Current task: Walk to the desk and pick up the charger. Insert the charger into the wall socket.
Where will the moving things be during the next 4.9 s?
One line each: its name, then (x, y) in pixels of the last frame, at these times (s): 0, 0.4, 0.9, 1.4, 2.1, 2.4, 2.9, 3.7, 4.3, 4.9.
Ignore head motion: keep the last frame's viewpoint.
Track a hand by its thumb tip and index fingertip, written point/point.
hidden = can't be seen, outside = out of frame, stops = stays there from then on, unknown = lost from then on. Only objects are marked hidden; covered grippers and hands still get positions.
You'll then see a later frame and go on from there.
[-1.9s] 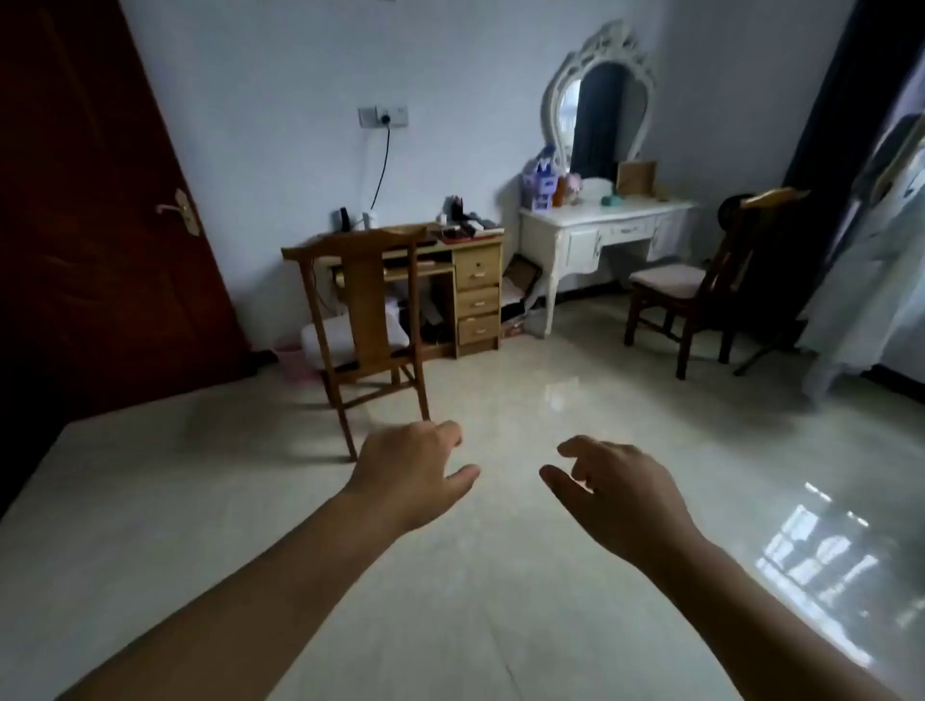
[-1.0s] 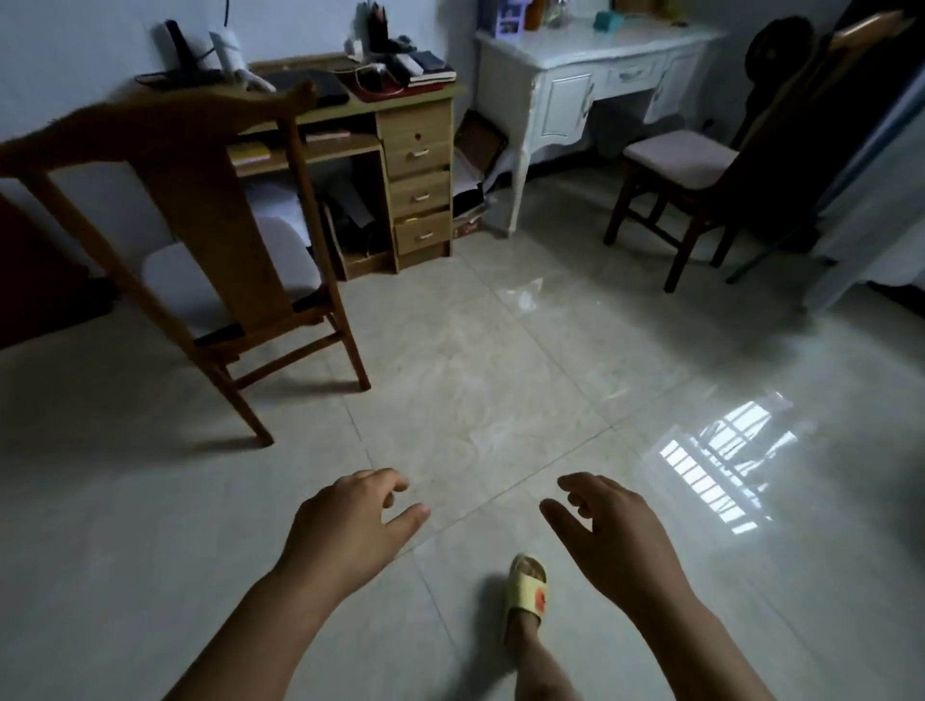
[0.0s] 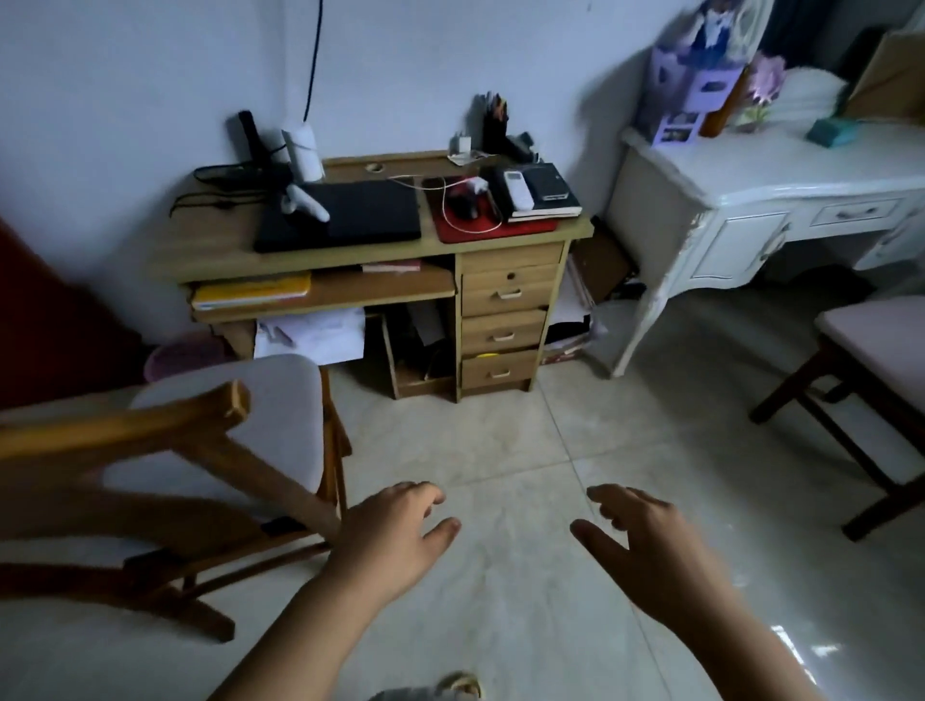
white charger plug: (477, 185) (477, 185) (477, 185) (477, 185) (477, 185) (471, 185) (464, 120) outside outside outside
white charging cable: (444, 199) (444, 199) (444, 199) (444, 199) (444, 199) (444, 199) (434, 146) (425, 56) outside outside
left hand: (463, 514)/(449, 487) (550, 323)/(537, 316) (476, 227)/(465, 227) (419, 164)/(418, 168) (443, 167)/(440, 172) (441, 169)/(438, 174) (438, 141)/(434, 146) outside outside outside
right hand: (566, 522)/(580, 488) (591, 324)/(598, 315) (508, 208)/(509, 209) (442, 163)/(450, 166) (474, 168)/(480, 170) (471, 184)/(478, 174) (457, 121)/(471, 103) outside outside outside

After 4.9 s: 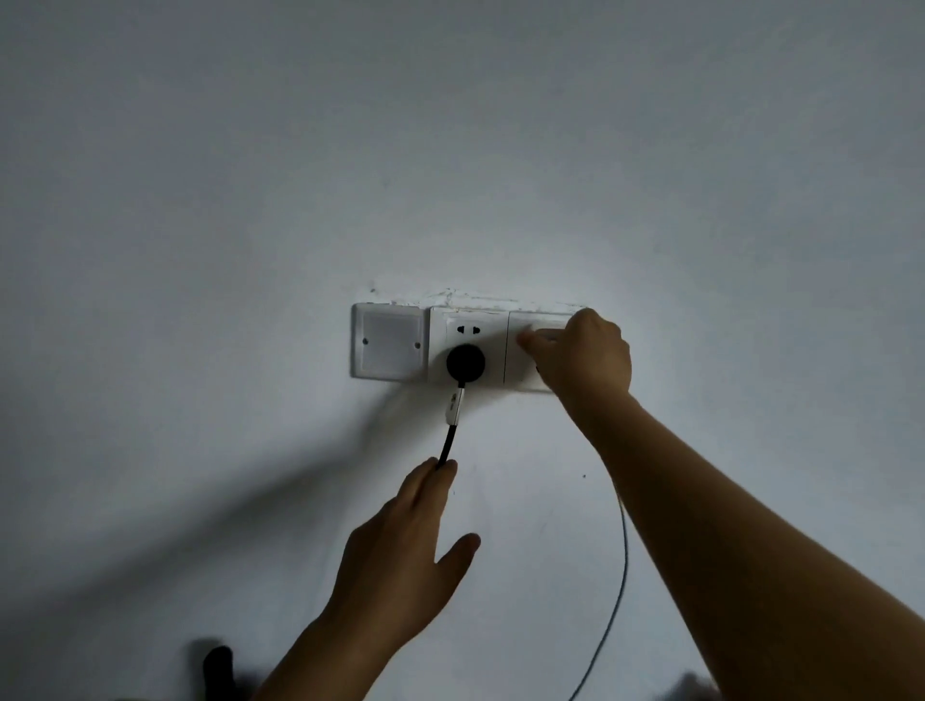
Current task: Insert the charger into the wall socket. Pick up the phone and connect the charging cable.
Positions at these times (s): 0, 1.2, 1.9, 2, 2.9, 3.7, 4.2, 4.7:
white charging cable: (623, 578) outside outside outside outside outside outside outside
left hand: (478, 526)/(450, 444) outside outside outside outside outside outside outside
right hand: (527, 330)/(558, 343) outside outside outside outside outside outside outside

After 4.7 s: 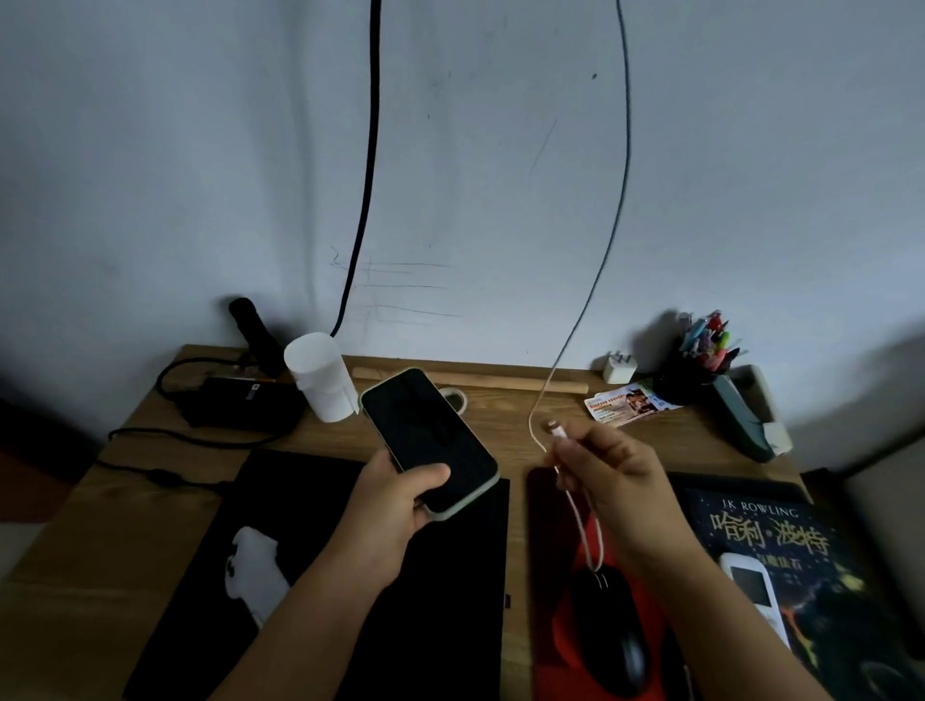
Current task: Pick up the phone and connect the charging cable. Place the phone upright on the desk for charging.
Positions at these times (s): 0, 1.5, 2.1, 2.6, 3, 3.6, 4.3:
white charging cable: (574, 330) (556, 329) (550, 323) (560, 313) (564, 299) (530, 364) (524, 383)
smartphone in a pale case: (429, 442) (453, 418) (475, 438) (526, 457) (556, 444) (597, 470) (584, 480)
left hand: (448, 469)/(441, 435) (478, 452)/(475, 413) (484, 494)/(481, 437) (516, 484)/(505, 421) (517, 438)/(527, 402) (573, 454)/(586, 442) (566, 469)/(582, 455)
right hand: (554, 442)/(544, 438) (508, 485)/(505, 515) (529, 458)/(515, 474) (557, 452)/(539, 447) (592, 446)/(575, 433) (633, 461)/(618, 450) (613, 479)/(602, 471)

